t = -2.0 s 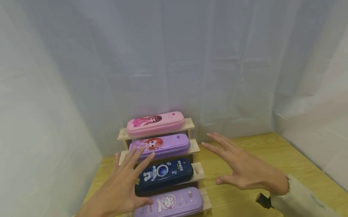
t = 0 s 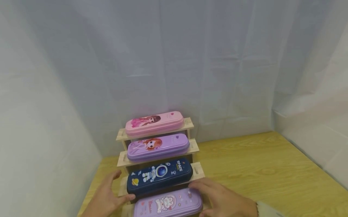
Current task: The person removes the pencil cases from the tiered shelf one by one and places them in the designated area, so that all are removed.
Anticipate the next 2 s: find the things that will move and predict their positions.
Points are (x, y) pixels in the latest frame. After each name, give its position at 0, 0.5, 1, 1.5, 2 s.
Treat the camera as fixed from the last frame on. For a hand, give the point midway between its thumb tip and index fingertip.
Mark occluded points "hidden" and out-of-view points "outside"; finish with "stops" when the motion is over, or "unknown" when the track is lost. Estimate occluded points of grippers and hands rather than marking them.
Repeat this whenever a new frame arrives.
right hand: (187, 196) (181, 198) (175, 203) (173, 206) (179, 205)

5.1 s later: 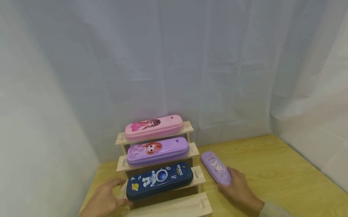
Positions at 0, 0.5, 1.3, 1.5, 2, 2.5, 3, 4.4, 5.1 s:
lavender bunny pencil case: (216, 168) (216, 177) (226, 183) stops
navy astronaut pencil case: (160, 179) (160, 179) (160, 179) (160, 179) (160, 179) (160, 179) (160, 178) (165, 182) (178, 170)
right hand: (217, 173) (216, 175) (220, 128) (213, 127) (183, 144) (169, 169) (170, 174) (175, 179) (189, 169)

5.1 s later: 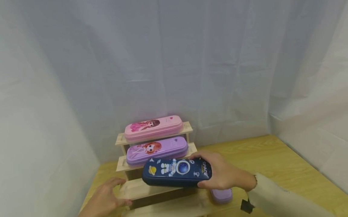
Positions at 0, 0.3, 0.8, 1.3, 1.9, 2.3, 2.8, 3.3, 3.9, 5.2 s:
navy astronaut pencil case: (177, 170) (189, 153) (212, 131) (231, 126) (236, 134) (237, 143) (234, 160) (234, 168) (233, 171) (236, 179)
right hand: (188, 169) (199, 155) (219, 138) (234, 131) (238, 140) (237, 147) (234, 162) (232, 171) (233, 173) (232, 129)

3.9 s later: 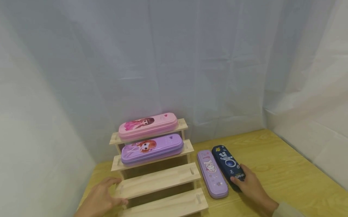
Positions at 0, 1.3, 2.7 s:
navy astronaut pencil case: (228, 166) (229, 176) (229, 176)
right hand: (229, 169) (227, 124) (161, 136)

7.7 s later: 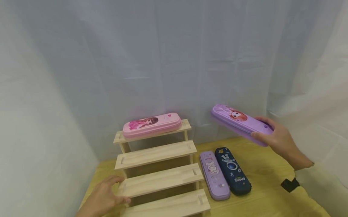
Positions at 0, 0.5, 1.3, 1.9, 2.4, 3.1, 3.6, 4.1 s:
purple princess pencil case: (241, 122) (251, 132) (249, 155) (249, 160) (248, 162) (247, 163) stops
right hand: (246, 125) (253, 135) (251, 155) (250, 161) (247, 164) (247, 165) (245, 143) (232, 106)

